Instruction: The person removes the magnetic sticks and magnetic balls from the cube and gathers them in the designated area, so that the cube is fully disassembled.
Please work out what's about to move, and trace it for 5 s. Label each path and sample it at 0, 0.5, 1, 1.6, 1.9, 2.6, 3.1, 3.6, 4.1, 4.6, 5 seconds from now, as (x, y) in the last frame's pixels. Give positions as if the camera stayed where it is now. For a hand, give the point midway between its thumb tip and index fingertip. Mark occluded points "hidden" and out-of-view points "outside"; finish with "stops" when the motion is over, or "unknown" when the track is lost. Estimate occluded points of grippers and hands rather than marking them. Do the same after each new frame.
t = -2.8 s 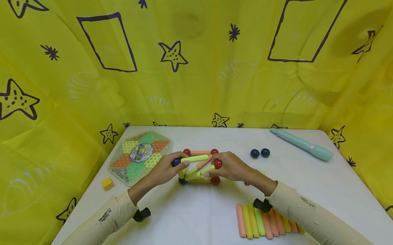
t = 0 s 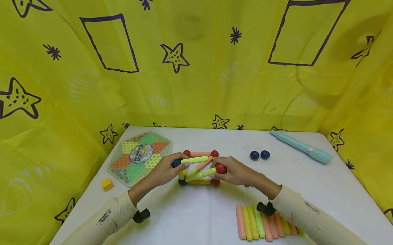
red magnetic ball: (220, 168) (221, 168) (222, 168) (220, 170) (222, 169) (223, 170) (227, 169) (250, 155) (277, 147) (274, 153) (273, 154)
right hand: (212, 174) (212, 175) (215, 174) (213, 178) (213, 177) (215, 178) (219, 173) (248, 158) (276, 148) (274, 154) (279, 151)

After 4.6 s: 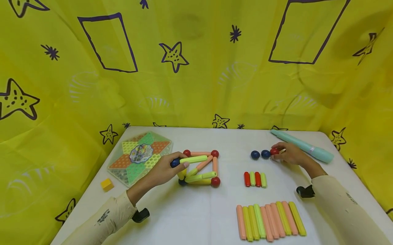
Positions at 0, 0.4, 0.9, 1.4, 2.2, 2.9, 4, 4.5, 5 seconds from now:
long light green magnetic stick: (193, 159) (193, 160) (192, 160) (194, 161) (194, 163) (213, 150) (309, 208) (298, 208) (298, 208)
right hand: (275, 154) (280, 150) (245, 160) (200, 165) (198, 165) (220, 150) (302, 197) (299, 192) (225, 179)

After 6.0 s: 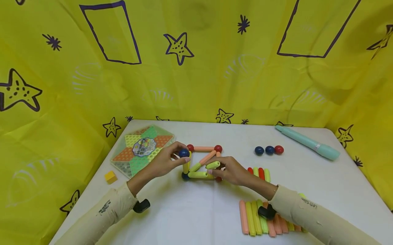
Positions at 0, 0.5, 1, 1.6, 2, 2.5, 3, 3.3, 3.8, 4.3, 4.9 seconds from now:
short light green magnetic stick: (213, 165) (223, 161) (266, 160) (275, 176) stops
long light green magnetic stick: (198, 175) (198, 175) (198, 175) (198, 175) (198, 175) (198, 175) (197, 174) (195, 172) (194, 170) (195, 170) (207, 164)
right hand: (210, 169) (223, 162) (265, 160) (275, 178) (275, 177) (247, 179) (196, 178) (196, 174) (193, 175) (195, 176) (204, 168)

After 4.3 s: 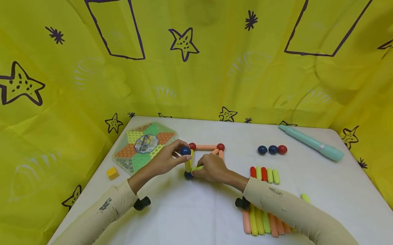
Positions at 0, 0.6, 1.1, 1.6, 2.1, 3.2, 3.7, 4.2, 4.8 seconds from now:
long light green magnetic stick: (198, 169) (210, 163) (262, 171) (321, 198) (320, 210) (321, 204) stops
dark blue magnetic ball: (185, 151) (185, 151) (185, 151) (184, 152) (184, 153) (187, 153) (187, 153) (188, 151) (207, 141)
left hand: (193, 153) (193, 153) (193, 154) (192, 154) (191, 156) (194, 170) (195, 172) stops
right hand: (197, 175) (207, 166) (255, 162) (310, 188) (316, 198) (265, 163) (194, 151) (188, 155) (207, 144)

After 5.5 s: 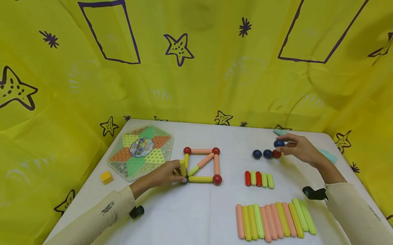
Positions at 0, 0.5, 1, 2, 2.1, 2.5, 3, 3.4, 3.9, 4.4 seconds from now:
dark blue magnetic ball: (279, 144) (287, 155) stops
long yellow magnetic stick: (183, 168) (183, 168) (183, 169) (183, 167) (183, 169) (183, 168) (200, 156) (232, 158) (290, 182) (315, 214)
right hand: (280, 145) (288, 155) (292, 156) (186, 171) (186, 173) (185, 170) (202, 160) (233, 157) (289, 176) (313, 206)

